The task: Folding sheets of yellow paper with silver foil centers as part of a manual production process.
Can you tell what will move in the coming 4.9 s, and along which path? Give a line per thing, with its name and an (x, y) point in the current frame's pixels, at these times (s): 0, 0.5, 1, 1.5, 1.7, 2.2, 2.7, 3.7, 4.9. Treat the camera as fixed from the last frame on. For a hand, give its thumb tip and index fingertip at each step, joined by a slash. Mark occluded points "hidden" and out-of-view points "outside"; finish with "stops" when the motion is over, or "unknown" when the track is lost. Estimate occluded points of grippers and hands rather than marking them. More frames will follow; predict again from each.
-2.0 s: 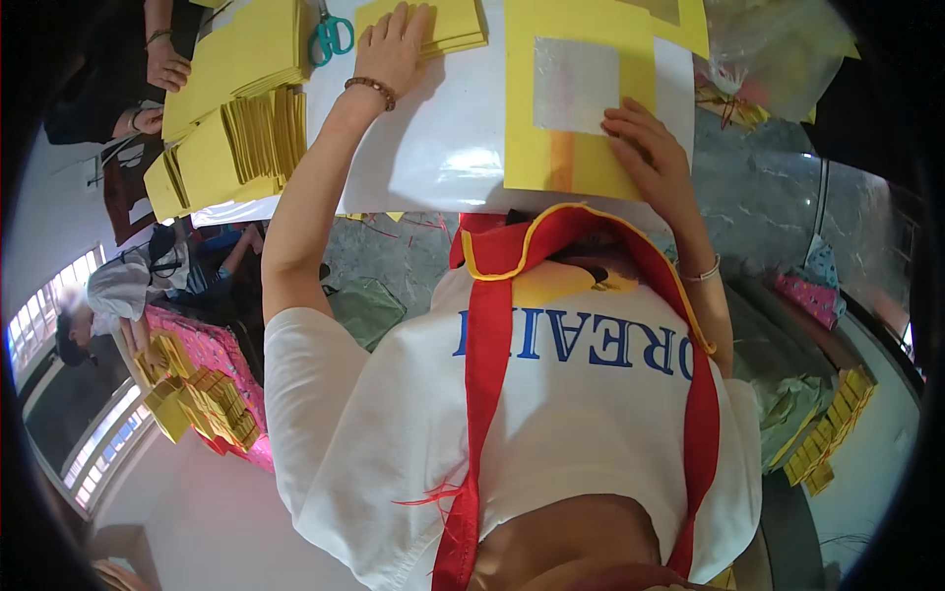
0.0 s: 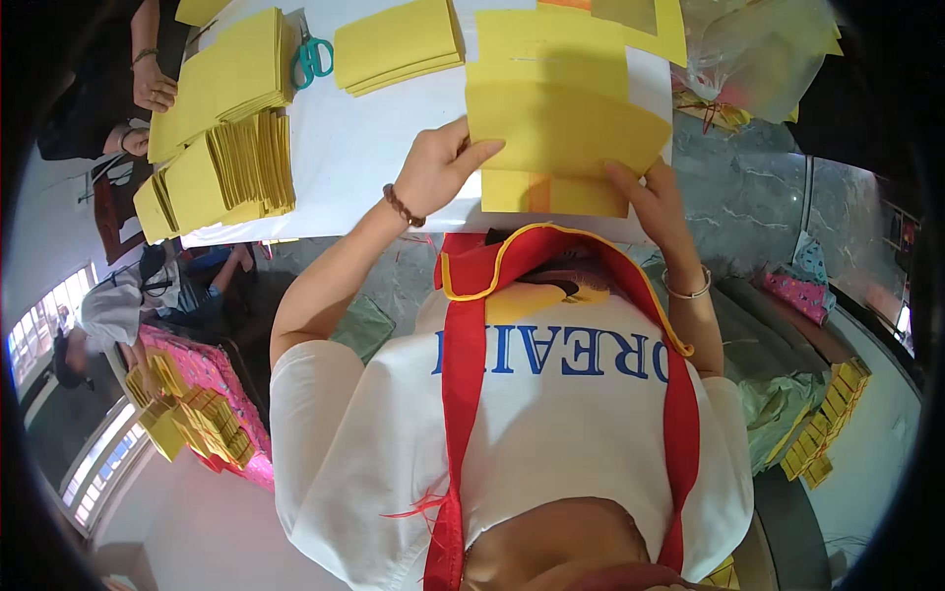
yellow paper sheet with silver foil center: (561, 130) (549, 117) (547, 116) (548, 114) (547, 117) (545, 119) (549, 107) (400, 38) (393, 46)
left hand: (495, 147)/(495, 138) (498, 124)/(492, 114) (489, 120)/(481, 109) (572, 137)/(582, 96) (568, 145)/(578, 103) (560, 165)/(575, 118) (548, 149)/(563, 105) (408, 75)/(410, 39) (514, 202)/(533, 166)
right hand: (606, 180)/(605, 157) (599, 134)/(611, 100) (599, 131)/(608, 100) (596, 128)/(605, 100) (596, 130)/(606, 103) (581, 194)/(581, 157) (636, 160)/(626, 132) (654, 155)/(630, 141) (619, 159)/(601, 146)

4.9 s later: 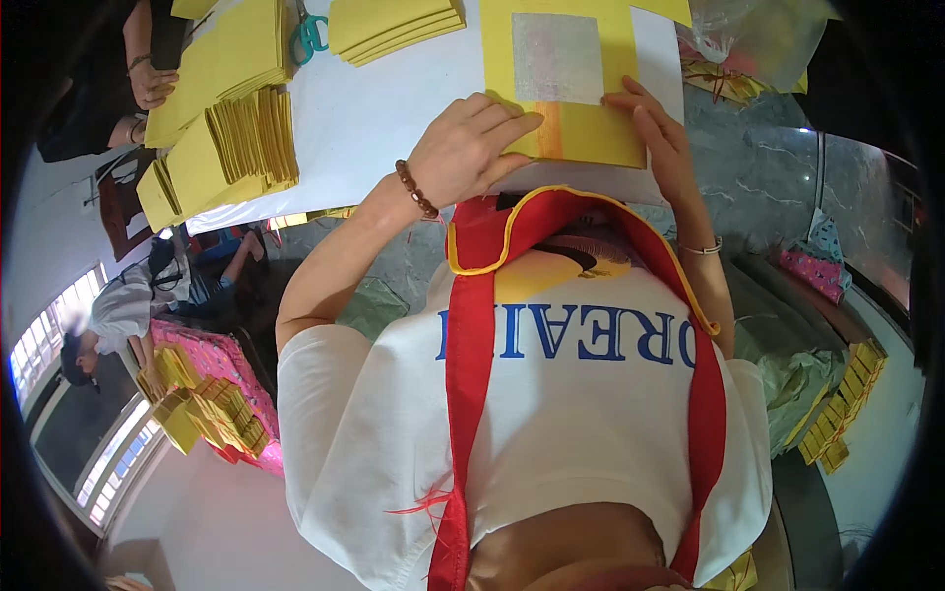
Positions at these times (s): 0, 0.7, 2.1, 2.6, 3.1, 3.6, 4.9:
yellow paper sheet with silver foil center: (558, 62) (559, 65) (568, 110) (566, 71) (562, 82) stops
left hand: (524, 157)/(542, 119) (518, 113)/(517, 113) (490, 145)/(524, 123) (506, 91)/(503, 101) (506, 111)/(497, 115) (503, 102)/(483, 72) (571, 159)/(586, 102)
right hand: (631, 113)/(611, 102) (668, 100)/(617, 88) (630, 159)/(627, 132) (620, 103)/(626, 78) (625, 107)/(626, 85) (623, 100)/(622, 81) (600, 167)/(599, 132)

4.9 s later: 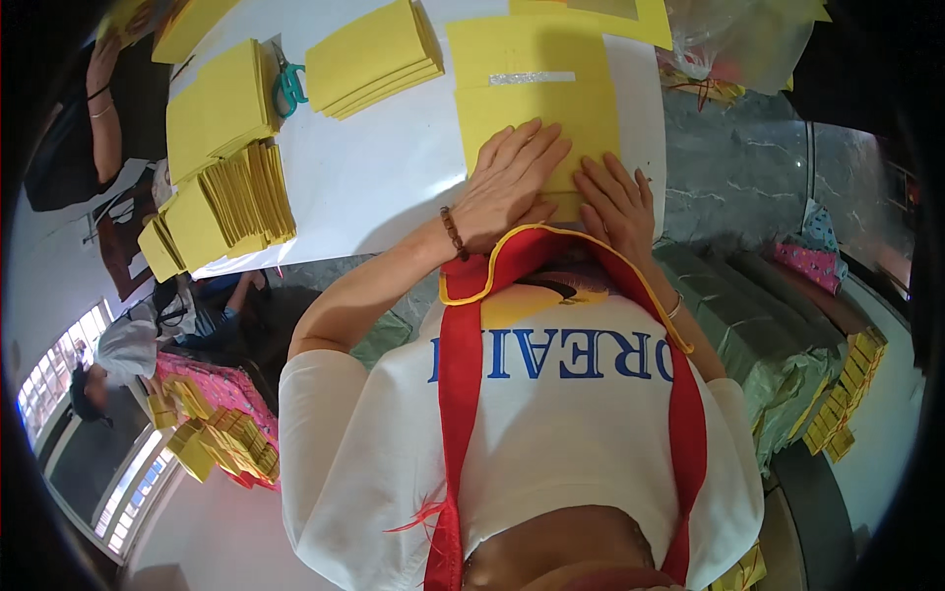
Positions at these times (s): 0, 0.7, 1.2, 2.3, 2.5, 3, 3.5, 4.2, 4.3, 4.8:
yellow paper sheet with silver foil center: (537, 137) (545, 121) (376, 46) (373, 46) (369, 45) (366, 56) stops
yellow paper sheet with silver foil center: hidden hidden (539, 115) (539, 115) (536, 112) (538, 117) (538, 106) (546, 173) (546, 163) (547, 138)
left hand: (553, 206)/(564, 149) (545, 169)/(562, 135) (354, 79)/(372, 41) (372, 93)/(368, 44) (390, 99)/(393, 50) (500, 202)/(512, 181) (493, 173)/(498, 157) (478, 220)/(495, 200) (485, 201)/(485, 185) (490, 149)/(491, 156)
right hand: (582, 210)/(579, 176) (661, 176)/(623, 152) (642, 180)/(609, 166) (601, 158)/(590, 137) (606, 149)/(590, 135) (638, 140)/(593, 133) (599, 153)/(600, 120) (602, 229)/(593, 203) (601, 210)/(597, 185) (595, 163)/(607, 119)

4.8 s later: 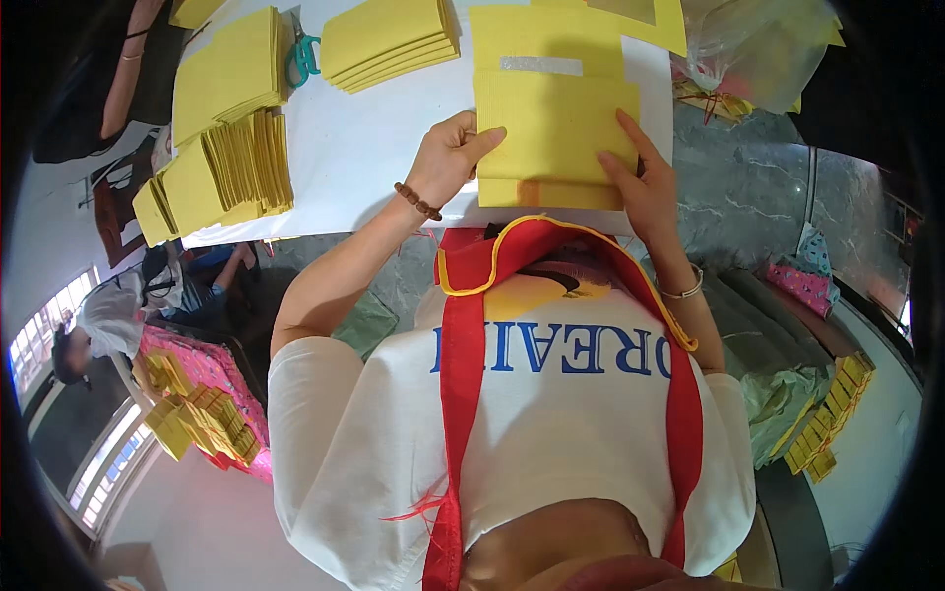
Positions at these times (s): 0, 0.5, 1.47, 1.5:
left hand: (500, 133)/(500, 140) (485, 128)/(480, 121) (565, 162)/(576, 111) (564, 162)/(576, 111)
right hand: (604, 156)/(618, 115) (602, 149)/(616, 111) (583, 208)/(589, 164) (582, 209)/(589, 164)

